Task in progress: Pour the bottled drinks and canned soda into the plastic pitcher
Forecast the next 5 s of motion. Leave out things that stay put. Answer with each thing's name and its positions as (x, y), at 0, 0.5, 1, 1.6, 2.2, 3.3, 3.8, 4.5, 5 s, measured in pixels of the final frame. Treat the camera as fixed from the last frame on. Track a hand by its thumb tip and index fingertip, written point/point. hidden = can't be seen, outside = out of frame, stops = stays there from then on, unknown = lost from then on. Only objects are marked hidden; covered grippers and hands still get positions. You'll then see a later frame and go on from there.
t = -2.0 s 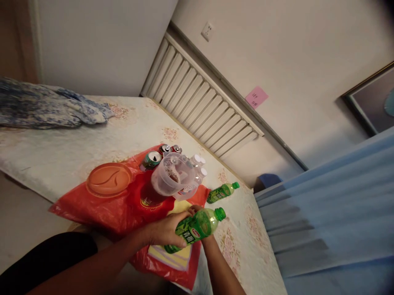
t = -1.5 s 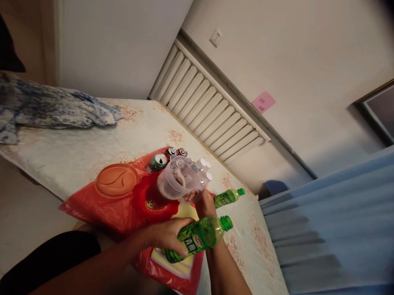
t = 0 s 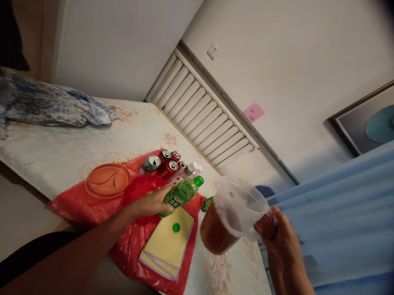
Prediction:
clear plastic pitcher: (231, 216) (221, 219) (220, 216) stops
right hand: (270, 206)/(275, 228) (255, 204)/(260, 228) (249, 194)/(255, 215) (246, 192)/(252, 210) (245, 190)/(252, 206) (242, 188)/(251, 205) (241, 189)/(250, 204) stops

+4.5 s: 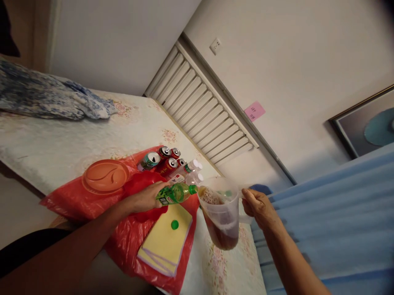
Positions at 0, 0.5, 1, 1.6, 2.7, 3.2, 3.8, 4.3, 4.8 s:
green tea bottle: (173, 195) (173, 195) (173, 195) (172, 195) (142, 156) (139, 156) (158, 208) (184, 243) (193, 257)
green bottle cap: (175, 225) (175, 225) (175, 225) (175, 225) (175, 225) (175, 225) (184, 227) (241, 251) (254, 266)
clear plastic pitcher: (220, 213) (220, 214) (220, 214) (218, 215) (170, 177) (164, 179) stops
left hand: (163, 203)/(174, 189) (163, 203)/(174, 190) (163, 204)/(174, 191) (164, 203)/(175, 191) (144, 168)/(134, 152) (143, 170)/(133, 154) (160, 225)/(152, 201) (179, 264)/(178, 231) (186, 280)/(189, 243)
right hand: (241, 188)/(249, 203) (240, 188)/(250, 204) (240, 188)/(250, 204) (239, 189)/(249, 205) (199, 183)/(195, 198) (195, 193)/(189, 192) (179, 228)/(179, 224) (228, 245)/(224, 233) (239, 260)/(236, 250)

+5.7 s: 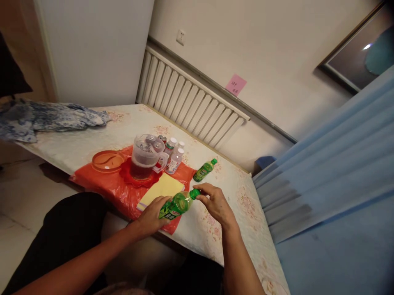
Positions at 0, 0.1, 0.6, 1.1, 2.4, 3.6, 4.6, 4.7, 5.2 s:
green tea bottle: (175, 206) (175, 207) (176, 204) (184, 200) (216, 180) (212, 177) stops
green bottle cap: (196, 193) (196, 192) (196, 190) (200, 186) (229, 172) (222, 169) stops
left hand: (168, 218)/(174, 199) (168, 218)/(174, 199) (168, 217)/(174, 197) (176, 215)/(181, 195) (167, 195)/(169, 188) stops
right hand: (195, 195)/(191, 190) (194, 194)/(191, 190) (197, 189)/(197, 190) (179, 212)/(182, 200) (213, 183)/(217, 182) (205, 186)/(209, 184) stops

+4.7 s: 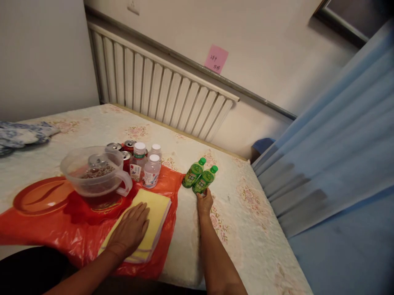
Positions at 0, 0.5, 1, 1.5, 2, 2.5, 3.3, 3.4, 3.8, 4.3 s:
clear bottle with red fruit label: (151, 171) (151, 171) (151, 171) (151, 171) (151, 171) (151, 171) (152, 167) (153, 168) (159, 188) (155, 210)
white bottle cap: (155, 158) (155, 158) (155, 158) (155, 158) (155, 158) (155, 158) (155, 158) (157, 159) (171, 175) (155, 200)
left hand: (148, 220)/(150, 210) (147, 220)/(150, 209) (147, 220)/(150, 209) (146, 220)/(150, 210) (145, 220)/(151, 213) (150, 221)/(158, 219) (143, 220)/(151, 216) (143, 219)/(151, 215) (145, 213)/(149, 197) (147, 226)/(152, 202)
right hand: (198, 193)/(204, 186) (198, 192)/(203, 186) (198, 193)/(205, 187) (197, 204)/(193, 206) (184, 216)/(179, 215) (181, 219)/(177, 220) (148, 165)/(152, 154) (150, 166)/(152, 158) (165, 176)/(165, 168) (145, 205)/(145, 194)

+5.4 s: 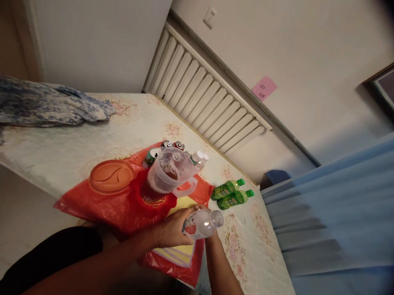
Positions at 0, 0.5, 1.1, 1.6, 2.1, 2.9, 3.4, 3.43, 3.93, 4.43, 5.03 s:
clear plastic pitcher: (167, 174) (167, 174) (167, 174) (191, 169) (234, 190) (227, 204) stops
clear bottle with red fruit label: (201, 225) (201, 226) (197, 228) (196, 222) (187, 191) (180, 183) stops
left hand: (189, 242)/(199, 211) (188, 245)/(195, 220) (179, 253)/(190, 223) (175, 246)/(191, 217) (176, 209)/(184, 186) (171, 198)/(177, 184) stops

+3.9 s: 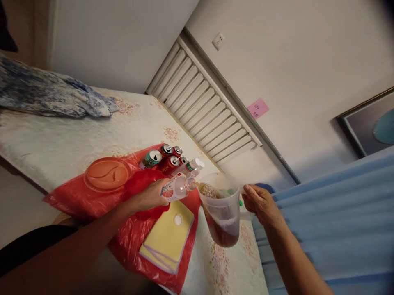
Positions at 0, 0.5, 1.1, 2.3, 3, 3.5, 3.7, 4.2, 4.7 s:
clear plastic pitcher: (220, 211) (221, 210) (222, 211) (218, 211) (201, 194) (176, 179) (170, 178) stops
clear bottle with red fruit label: (177, 188) (177, 188) (176, 188) (176, 190) (166, 168) (148, 157) (147, 156) (142, 161) (161, 216)
white bottle cap: (178, 220) (178, 220) (178, 220) (178, 220) (178, 220) (178, 220) (178, 220) (178, 220) (186, 225)
left hand: (166, 201)/(173, 187) (166, 201)/(173, 187) (166, 202)/(173, 188) (165, 202)/(172, 189) (164, 182)/(162, 168) (153, 170)/(142, 157) (151, 169)/(140, 157) (147, 175)/(135, 160) (162, 231)/(153, 206)
right hand: (244, 185)/(248, 199) (243, 184)/(249, 199) (243, 184)/(250, 199) (241, 189)/(247, 204) (239, 189)/(239, 205) (205, 184)/(204, 197) (195, 186)/(192, 199) (189, 211)/(194, 205) (179, 225)/(180, 219)

